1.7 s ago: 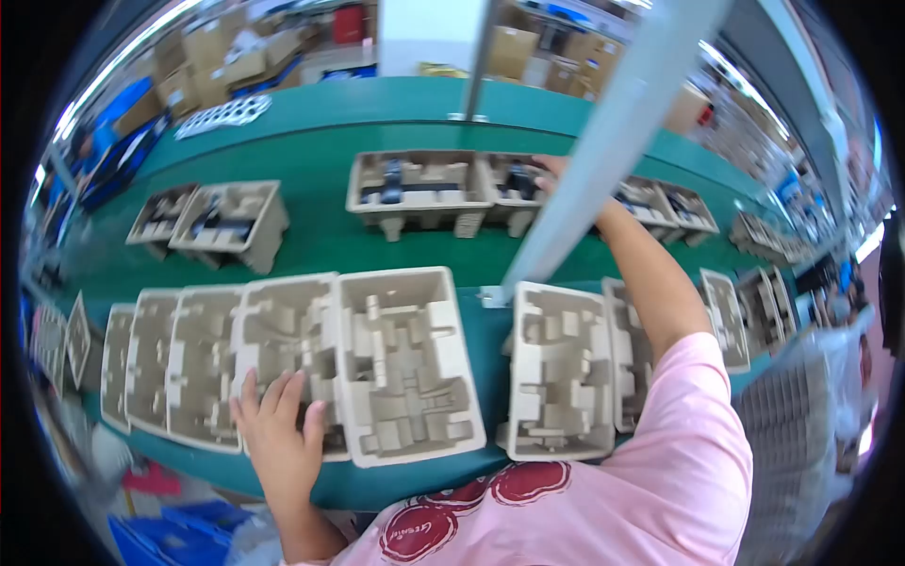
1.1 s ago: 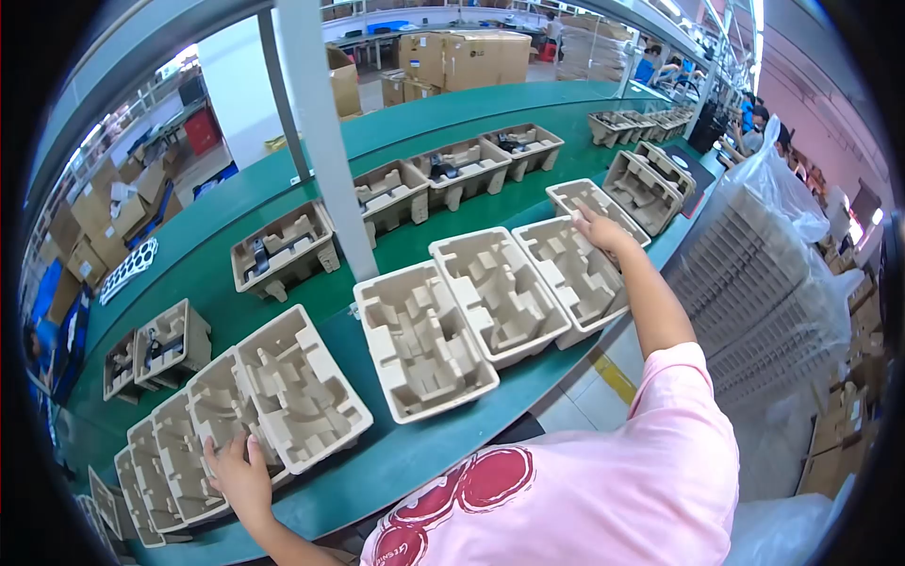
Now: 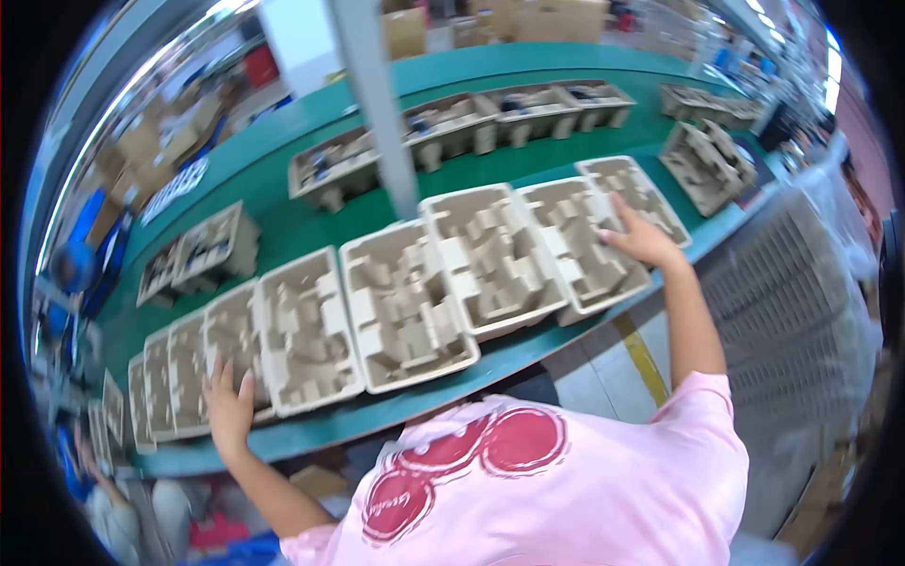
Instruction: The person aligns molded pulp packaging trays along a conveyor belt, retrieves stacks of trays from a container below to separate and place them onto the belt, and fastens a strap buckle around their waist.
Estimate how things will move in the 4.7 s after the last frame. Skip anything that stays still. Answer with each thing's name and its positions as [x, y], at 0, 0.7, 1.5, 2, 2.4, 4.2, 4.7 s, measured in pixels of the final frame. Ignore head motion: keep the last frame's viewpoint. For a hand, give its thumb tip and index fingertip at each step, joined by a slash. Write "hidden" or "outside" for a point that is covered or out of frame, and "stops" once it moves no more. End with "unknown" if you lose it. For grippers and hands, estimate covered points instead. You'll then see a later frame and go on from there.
molded pulp tray: [636, 198] [619, 191] [623, 192] [624, 181] [619, 177] [610, 198] [610, 198]
molded pulp tray: [583, 241] [568, 230] [570, 235] [588, 219] [587, 209] [562, 241] [558, 240]
molded pulp tray: [492, 258] [475, 251] stops
molded pulp tray: [407, 304] [389, 300] stops
left hand: [246, 382]/[230, 366] [287, 383]/[257, 353] [335, 398]/[304, 362] [122, 455]/[120, 449] [113, 424]/[112, 421] unknown
right hand: [608, 239]/[614, 200] [600, 228]/[599, 189] [596, 229]/[603, 192] [618, 221]/[611, 185] [609, 224]/[611, 187] [589, 239]/[592, 200] unknown

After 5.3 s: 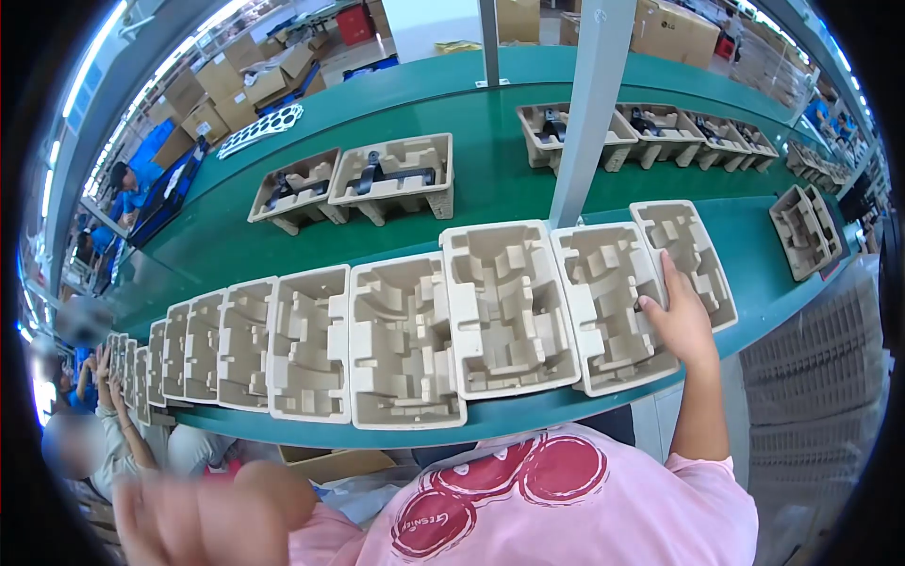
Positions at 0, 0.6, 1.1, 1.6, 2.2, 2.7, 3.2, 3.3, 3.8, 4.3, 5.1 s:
molded pulp tray: [686, 262] [686, 262] [686, 262] [686, 262] [686, 262] [686, 262] [686, 262] [686, 262] [697, 272] [694, 287] [682, 274]
molded pulp tray: [615, 304] [615, 304] [615, 304] [615, 304] [615, 304] [615, 304] [615, 304] [610, 303] [621, 305] [614, 297] [612, 281]
pulp tray with black parts: [393, 174] [402, 175] [440, 164] [490, 150] [518, 137] stops
pulp tray with black parts: [297, 188] [297, 188] [326, 184] [368, 182] [388, 175] [401, 173] [416, 156] stops
left hand: [165, 549]/[143, 542] [364, 205]/[352, 185] [404, 197]/[386, 184] [465, 179]/[443, 169] [395, 160]/[382, 152] [395, 167]/[382, 155] [502, 395]/[503, 357] [507, 411]/[505, 370] [513, 404]/[493, 375] [511, 398]/[491, 386] [514, 400]/[499, 384]

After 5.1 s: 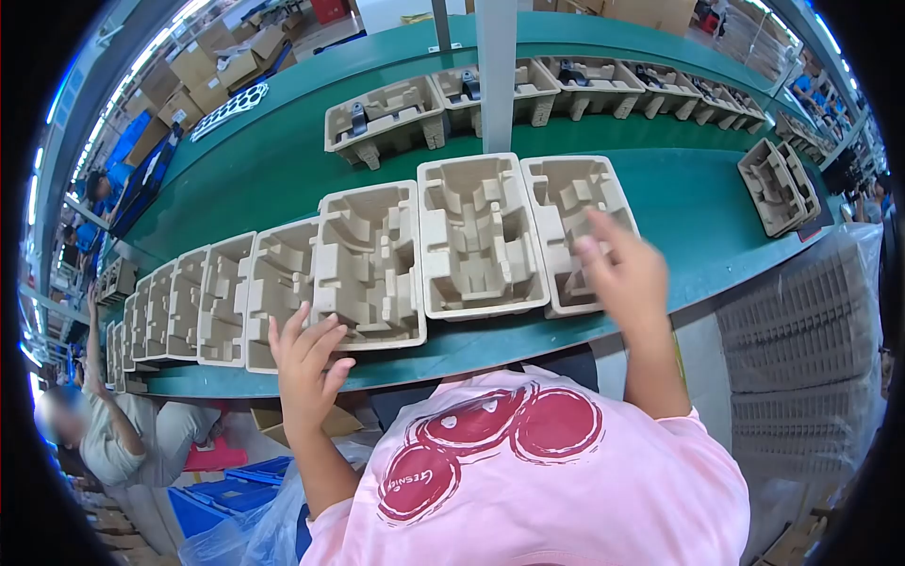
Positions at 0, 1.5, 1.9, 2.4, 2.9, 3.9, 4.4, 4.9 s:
molded pulp tray: [580, 226] [581, 232] [580, 233] [583, 230] [583, 232] [578, 227] [572, 220] [562, 209]
molded pulp tray: [371, 265] [373, 259] [374, 246] [374, 250] [366, 266] stops
molded pulp tray: [226, 300] [226, 300] [226, 300] [226, 300] [226, 300] [226, 300] [232, 305] [228, 320]
left hand: [355, 356]/[344, 338] [463, 337]/[472, 310] [435, 324]/[423, 288] [439, 325]/[421, 290] [426, 324]/[404, 305] [200, 350]/[185, 341] [211, 361]/[205, 350] [220, 376]/[211, 365]
right hand: [589, 245]/[596, 214] [634, 261]/[637, 221] [631, 261]/[636, 217] [626, 264]/[633, 216] [630, 273]/[629, 217] [638, 253]/[629, 211] [631, 247]/[621, 207] [624, 224]/[612, 187]

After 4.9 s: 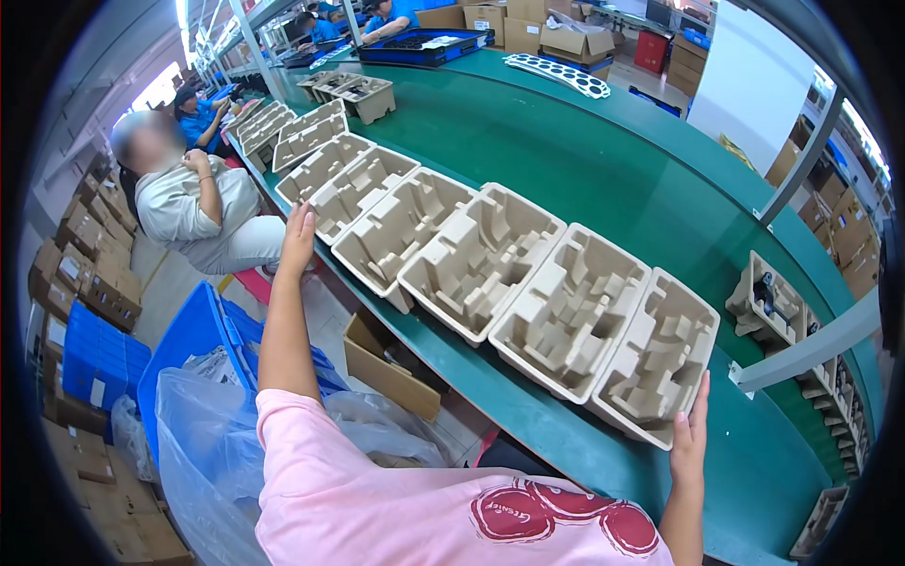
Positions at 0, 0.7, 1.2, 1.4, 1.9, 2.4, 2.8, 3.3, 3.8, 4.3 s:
stack of molded pulp trays: hidden hidden [379, 496] [379, 496] [379, 496] [384, 503] [385, 523] [404, 526] [411, 525] [380, 547]
left hand: [316, 216]/[319, 204] [342, 260]/[340, 249] [424, 380]/[409, 357] [432, 442]/[421, 426] [303, 522]/[301, 516] [346, 507]/[361, 503] [337, 503]/[357, 510] [378, 523]/[385, 505] [380, 519]/[393, 508] [330, 522]/[353, 511]
right hand: [687, 414]/[709, 378] [672, 422]/[695, 382] [691, 422]/[696, 387] [707, 408]/[702, 384] [692, 410]/[684, 391] [707, 446]/[708, 432] [456, 533]/[439, 522] [444, 518]/[438, 486] [446, 512]/[442, 484] [432, 550]/[415, 515]

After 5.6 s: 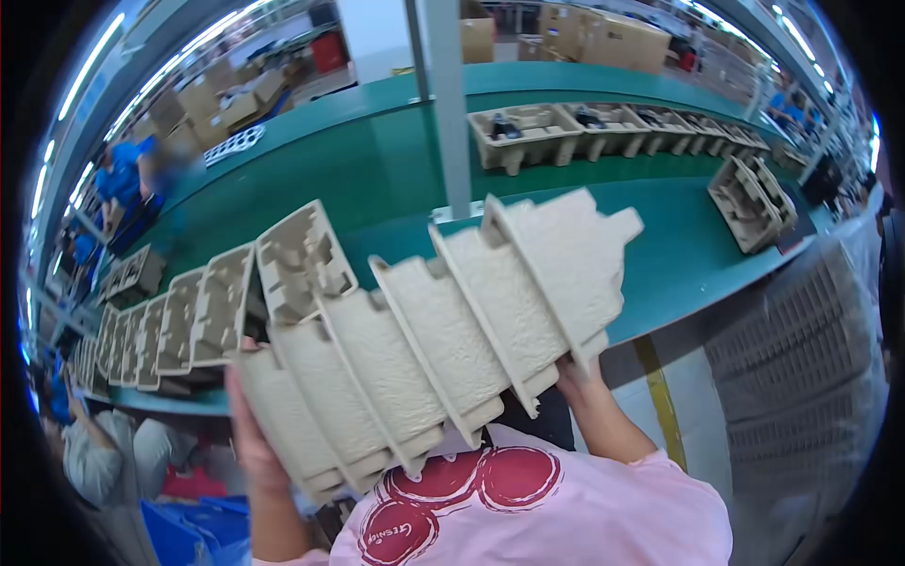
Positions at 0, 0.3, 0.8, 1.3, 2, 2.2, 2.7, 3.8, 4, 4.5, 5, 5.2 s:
molded pulp tray: [290, 417] [335, 342] [332, 329] [329, 303] [393, 290] [388, 288] [391, 302] [382, 299] [369, 296] [367, 293] [342, 303] [345, 303]
stack of molded pulp trays: [438, 344] [475, 310] [463, 304] [461, 288] [483, 289] [480, 287] [477, 289] [464, 284] [472, 286] [431, 279] [441, 259] [446, 256]
nested pair of pulp trays: [559, 276] [585, 275] [567, 261] [560, 262] [538, 265] [533, 259] [519, 257] [490, 258] [573, 252] [420, 221] stops
left hand: [304, 439]/[266, 364] [379, 421]/[366, 364] [399, 405]/[389, 368] [347, 371]/[347, 335] [398, 374]/[391, 365] [382, 366]/[376, 359] [402, 389]/[393, 380] [377, 379]/[372, 359] [372, 372]/[369, 354] [372, 370]/[373, 356] [352, 377]/[351, 361] [359, 381]/[361, 363]
right hand: [567, 314]/[545, 307] [626, 337]/[614, 349] [606, 323]/[600, 302] [681, 322]/[638, 292] [648, 301]/[630, 307] [657, 292]/[638, 299] [664, 283]/[643, 288] [651, 279]/[629, 286] [672, 272]/[652, 274] [460, 353]/[472, 298] [472, 323]/[484, 276] [456, 327]/[463, 277]

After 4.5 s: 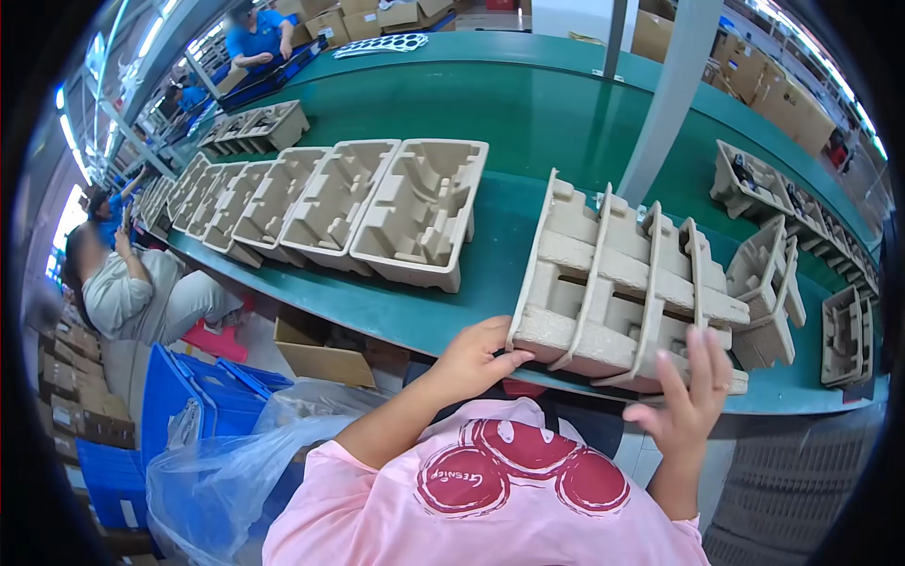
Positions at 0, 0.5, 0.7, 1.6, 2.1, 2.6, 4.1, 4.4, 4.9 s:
molded pulp tray: [554, 269] [521, 267] [532, 271] [542, 272] [543, 274] [547, 275] [548, 328] [559, 319] [555, 283]
stack of molded pulp trays: [643, 294] [664, 279] [665, 276] [714, 288] [784, 258] [765, 262] [755, 342] [718, 322] [698, 321]
left hand: [518, 357]/[525, 341] [492, 356]/[499, 337] [503, 368]/[518, 349] [516, 367]/[538, 346] [514, 372]/[531, 354] [520, 371]/[535, 354] [453, 350]/[461, 329] [541, 430]/[547, 391] [505, 371]/[516, 344]
right hand: [652, 398]/[689, 345] [668, 367]/[697, 322] [637, 356]/[670, 308] [714, 374]/[759, 329] [779, 340]/[796, 311] [787, 329]/[797, 303] [788, 406]/[780, 383] [754, 399]/[767, 372] [724, 392]/[750, 355]

